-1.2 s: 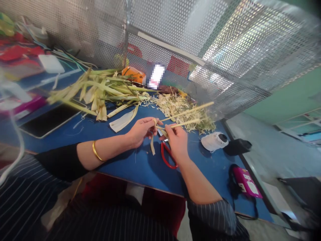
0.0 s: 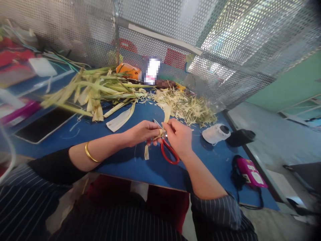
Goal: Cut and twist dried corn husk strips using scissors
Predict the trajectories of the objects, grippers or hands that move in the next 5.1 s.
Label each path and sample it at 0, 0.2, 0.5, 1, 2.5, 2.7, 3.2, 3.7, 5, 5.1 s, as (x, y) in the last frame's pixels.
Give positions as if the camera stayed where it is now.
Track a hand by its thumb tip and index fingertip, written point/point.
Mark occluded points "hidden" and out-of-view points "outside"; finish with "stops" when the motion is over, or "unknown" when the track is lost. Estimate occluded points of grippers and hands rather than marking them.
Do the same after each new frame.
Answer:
knotted pale corn husk strips: (161, 133) (161, 130) (156, 125) (156, 124) (160, 123) (159, 123) (157, 120) (156, 120) (162, 133) (162, 133)
left hand: (164, 133)/(163, 139) (161, 131)/(161, 136) (157, 124)/(158, 127) (158, 122)/(158, 122) (162, 126)/(160, 121) (161, 123)/(159, 121) (160, 121)/(157, 116) (159, 121)/(155, 117) (162, 135)/(162, 133) (162, 136)/(162, 134)
right hand: (164, 124)/(165, 130) (162, 124)/(164, 126) (160, 127)/(158, 125) (160, 127)/(157, 127) (163, 124)/(164, 130) (162, 126)/(163, 128) (160, 130)/(155, 128) (166, 124)/(163, 136) (162, 125)/(164, 129) (163, 125)/(166, 130)

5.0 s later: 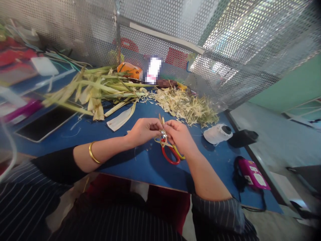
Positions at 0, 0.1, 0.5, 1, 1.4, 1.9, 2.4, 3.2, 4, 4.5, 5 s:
knotted pale corn husk strips: (162, 133) (163, 133) (164, 137) (164, 134) (161, 133) (157, 126) (156, 123) (153, 121) (154, 119) (160, 127) (160, 129)
left hand: (162, 135)/(162, 133) (163, 136)/(163, 134) (165, 139)/(169, 137) (164, 135)/(167, 137) (166, 135)/(164, 139) (161, 126)/(160, 129) (159, 123)/(157, 124) (156, 121)/(157, 119) (156, 118)/(155, 118) (161, 125)/(161, 127) (164, 131)/(161, 133)
right hand: (163, 125)/(164, 129) (164, 125)/(166, 129) (182, 115)/(178, 118) (183, 115)/(179, 116) (183, 115)/(181, 112) (166, 123)/(164, 125) (151, 137)/(145, 134) (150, 140)/(145, 140) (163, 129)/(163, 135) (163, 122)/(163, 126) (165, 120)/(168, 128)

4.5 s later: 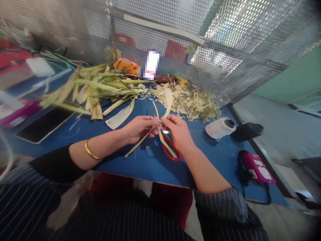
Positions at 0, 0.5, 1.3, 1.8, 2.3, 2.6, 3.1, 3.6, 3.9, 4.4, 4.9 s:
knotted pale corn husk strips: (159, 123) (159, 125) (161, 129) (159, 123) (158, 120) (156, 117) (155, 119) (155, 116) (155, 119) (159, 122) (158, 120)
left hand: (161, 122)/(160, 123) (164, 128)/(160, 129) (166, 134)/(162, 137) (162, 121)/(161, 127) (160, 120)/(159, 121) (158, 118)/(158, 117) (158, 120)/(158, 118) (155, 118)/(156, 114) (158, 119)/(157, 119) (160, 122)/(161, 126) (158, 121)/(158, 122)
right hand: (162, 118)/(163, 122) (164, 116)/(167, 124) (160, 122)/(162, 125) (163, 118)/(163, 125) (171, 117)/(170, 120) (154, 129)/(157, 131) (156, 131)/(156, 134) (161, 123)/(164, 119) (160, 124)/(161, 129) (162, 120)/(161, 122) (161, 121)/(159, 122)

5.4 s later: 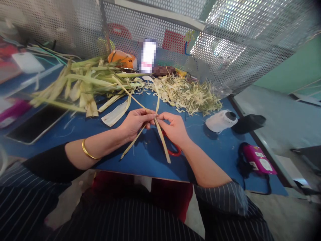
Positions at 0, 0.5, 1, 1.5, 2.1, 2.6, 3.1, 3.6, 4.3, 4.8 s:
knotted pale corn husk strips: (155, 116) (153, 113) (154, 116) (157, 122) (156, 124) (155, 120) (146, 113) (150, 113) (157, 115) (152, 112)
left hand: (156, 116)/(156, 116) (151, 110)/(155, 114) (156, 115)/(156, 117) (159, 122)/(158, 124) (162, 133)/(162, 136) (158, 121)/(157, 127) (148, 109)/(150, 111) (154, 110)/(155, 116) (160, 119)/(160, 118) (156, 111)/(155, 112)
right hand: (157, 119)/(156, 124) (163, 112)/(161, 117) (159, 116)/(160, 124) (159, 115)/(160, 120) (156, 119)/(156, 122) (168, 115)/(166, 116) (149, 132)/(150, 131) (149, 128)/(145, 127) (163, 112)/(162, 118) (155, 120)/(156, 120)

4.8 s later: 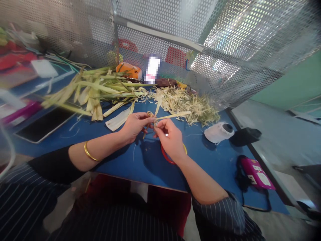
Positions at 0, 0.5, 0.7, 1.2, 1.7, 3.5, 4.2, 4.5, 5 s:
knotted pale corn husk strips: (154, 119) (159, 125) (159, 125) (158, 124) (152, 118) (161, 132) (165, 141) (163, 143) (163, 140)
left hand: (157, 119)/(156, 120) (159, 128)/(161, 130) (160, 131)/(162, 133) (161, 124)/(160, 128) (155, 118)/(155, 120) (159, 136)/(160, 136) (162, 144)/(161, 149) (162, 151)/(159, 154) (164, 147)/(159, 151)
right hand: (156, 127)/(157, 127) (163, 124)/(161, 125) (164, 122)/(164, 128) (166, 120)/(167, 117) (154, 130)/(156, 134) (162, 123)/(163, 130) (169, 118)/(172, 124) (172, 116)/(171, 122) (173, 115)/(170, 119)

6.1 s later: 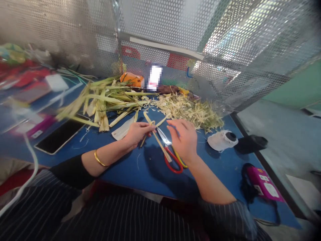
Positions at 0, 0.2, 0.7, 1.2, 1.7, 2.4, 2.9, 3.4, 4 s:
knotted pale corn husk strips: (152, 127) (150, 124) (153, 125) (153, 124) (152, 124) (152, 126) (158, 135) (159, 138) (159, 140)
left hand: (157, 127)/(155, 131) (154, 123)/(154, 128) (157, 129)/(158, 129) (155, 125)/(155, 127) (155, 124)/(155, 126) (156, 127)/(156, 129) (162, 134)/(159, 138) (161, 142)/(160, 145) (163, 147)/(161, 149)
right hand: (168, 128)/(164, 126) (147, 142)/(147, 145) (147, 138)/(147, 143) (144, 147)/(143, 153) (141, 152)/(141, 157) (156, 138)/(157, 144) (162, 129)/(163, 132) (162, 129)/(162, 135) (160, 131)/(161, 136)

